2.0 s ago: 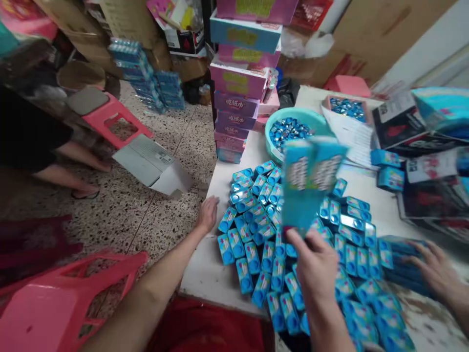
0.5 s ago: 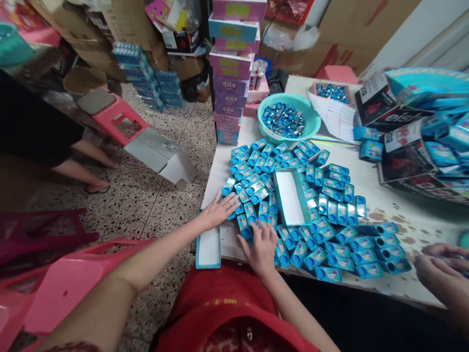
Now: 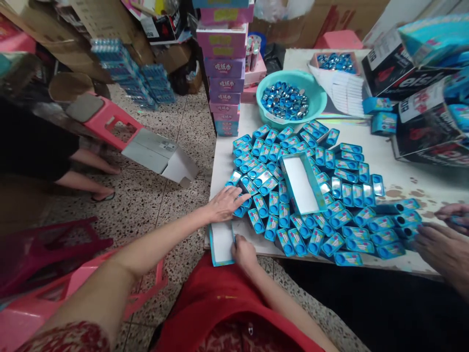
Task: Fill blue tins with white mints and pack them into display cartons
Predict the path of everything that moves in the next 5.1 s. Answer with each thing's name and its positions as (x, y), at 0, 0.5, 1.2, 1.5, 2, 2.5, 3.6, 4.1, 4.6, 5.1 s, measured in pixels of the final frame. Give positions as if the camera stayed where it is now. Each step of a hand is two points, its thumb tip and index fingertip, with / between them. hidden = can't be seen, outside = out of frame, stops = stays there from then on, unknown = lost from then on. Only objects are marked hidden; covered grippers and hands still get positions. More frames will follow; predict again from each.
teal display carton tray: (222, 243) (223, 233) (224, 227) (226, 229) (226, 226) (226, 224) (229, 226) (229, 226) (229, 226) (226, 225)
pair of blue mint tins: (239, 205) (226, 217) (221, 201) stops
pair of blue mint tins: hidden (257, 212) (257, 212) (258, 216) (233, 231) (229, 220) hidden hidden (226, 216) (226, 216)
pair of blue mint tins: hidden hidden hidden hidden hidden (271, 224) (268, 229) (268, 230) (274, 230) (235, 241)
left hand: (233, 210)/(247, 197) (226, 227)/(228, 207) (243, 227)/(256, 201) (253, 221)/(268, 208) (236, 236)/(237, 211) (234, 232)/(236, 212) (259, 221)/(262, 223) (262, 227)/(280, 238) (272, 231)/(282, 224) (232, 248)/(235, 227)
right hand: (235, 242)/(235, 240) (237, 236)/(236, 234) (235, 235)/(238, 233) (247, 228)/(246, 226) (239, 243)/(236, 235) (238, 242)/(238, 236) (261, 235)/(268, 231) (258, 237)/(261, 227) (257, 245)/(258, 235) (240, 246)/(237, 230)

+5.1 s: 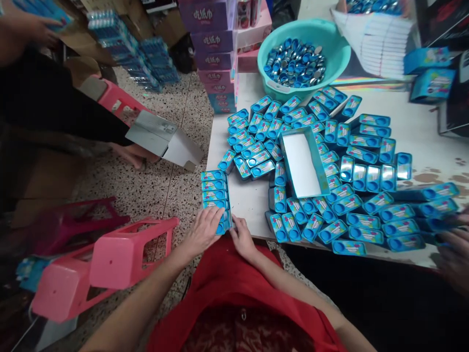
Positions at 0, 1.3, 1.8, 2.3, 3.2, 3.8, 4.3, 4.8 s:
teal display carton tray: (217, 207) (209, 212) (224, 218) stops
teal display carton tray: (303, 163) (303, 163) (303, 163) (299, 165) (283, 162) (286, 156) stops
pair of blue mint tins: (213, 181) (223, 192) (229, 192) stops
pair of blue mint tins: (215, 199) (209, 211) (224, 214) stops
pair of blue mint tins: (222, 223) (196, 228) (219, 236) stops
pair of blue mint tins: hidden hidden hidden hidden (239, 171) (232, 164) (232, 168) (248, 156)
left hand: (220, 230)/(224, 210) (196, 220)/(199, 216) (213, 178)/(202, 164) (266, 178)/(261, 153) (295, 136)/(302, 98) (227, 157)/(228, 140) (224, 173)/(231, 155) (245, 166)/(245, 141)
right hand: (232, 229)/(230, 213) (229, 187)/(234, 180) (255, 184)/(263, 178) (313, 172)/(318, 166) (301, 159)/(297, 156) (248, 174)/(248, 166) (238, 171)/(238, 164) unknown

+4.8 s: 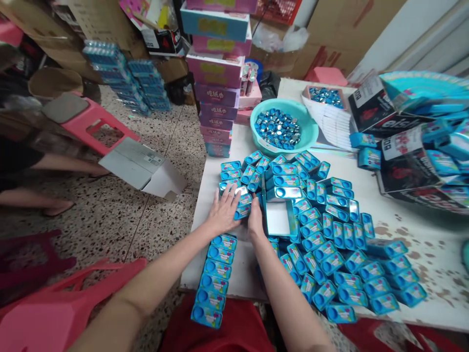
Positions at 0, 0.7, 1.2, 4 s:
teal display carton tray: (281, 210) (281, 210) (284, 206) (250, 241)
pair of blue mint tins: (242, 203) (239, 208) (284, 213) hidden
left hand: (240, 217)/(242, 192) (242, 218)/(247, 193) (291, 227)/(306, 192) (235, 255)/(217, 229)

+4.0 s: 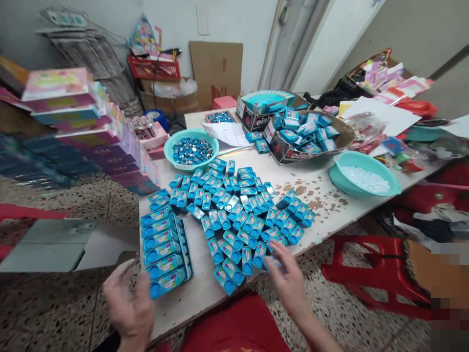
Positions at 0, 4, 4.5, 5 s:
stack of nested teal trays: hidden outside outside (321, 167)
left hand: (146, 270)/(128, 259) outside unknown
right hand: (269, 260)/(269, 246) outside (341, 345)/outside (348, 164)/(332, 166)

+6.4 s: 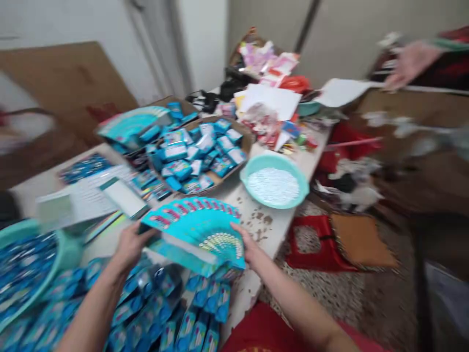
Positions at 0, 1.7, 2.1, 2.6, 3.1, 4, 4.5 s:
stack of nested teal trays: (196, 233) (241, 248) (240, 213) stops
teal display carton tray: hidden (234, 250) (229, 258) stops
teal display carton tray: hidden (177, 237) (189, 232) stops
bunch of blue mint tins: hidden (212, 306) (212, 306) (207, 299) (209, 308) (226, 271) (226, 289)
left hand: (161, 222)/(156, 221) (199, 228)/(203, 221) (201, 243)/(198, 233) (209, 296)/(193, 265) (206, 286)/(197, 274) (224, 255)/(215, 248) (221, 267)/(209, 261)

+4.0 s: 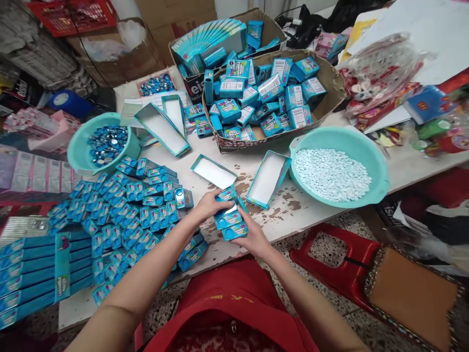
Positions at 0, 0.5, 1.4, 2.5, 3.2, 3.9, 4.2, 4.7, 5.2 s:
teal display carton tray: (239, 205) (239, 205) (236, 214) (242, 232) (243, 231) stops
bunch of blue mint tins: (230, 217) (224, 230) (207, 220) (236, 205) (240, 204) (235, 202) (234, 199) (234, 198) (240, 203)
left hand: (234, 204)/(230, 196) (227, 211)/(221, 203) (217, 241)/(211, 212) (237, 224)/(240, 193) (238, 221)/(249, 193) (241, 229)/(256, 217) (241, 220)/(259, 210) (241, 220)/(256, 204) (241, 222)/(237, 194)
right hand: (229, 240)/(236, 207) (224, 253)/(228, 214) (247, 218)/(249, 204) (255, 231)/(252, 225) (256, 230)/(252, 224) (257, 229)/(252, 224) (257, 228)/(252, 221) (258, 228)/(253, 221) (248, 220)/(252, 210)

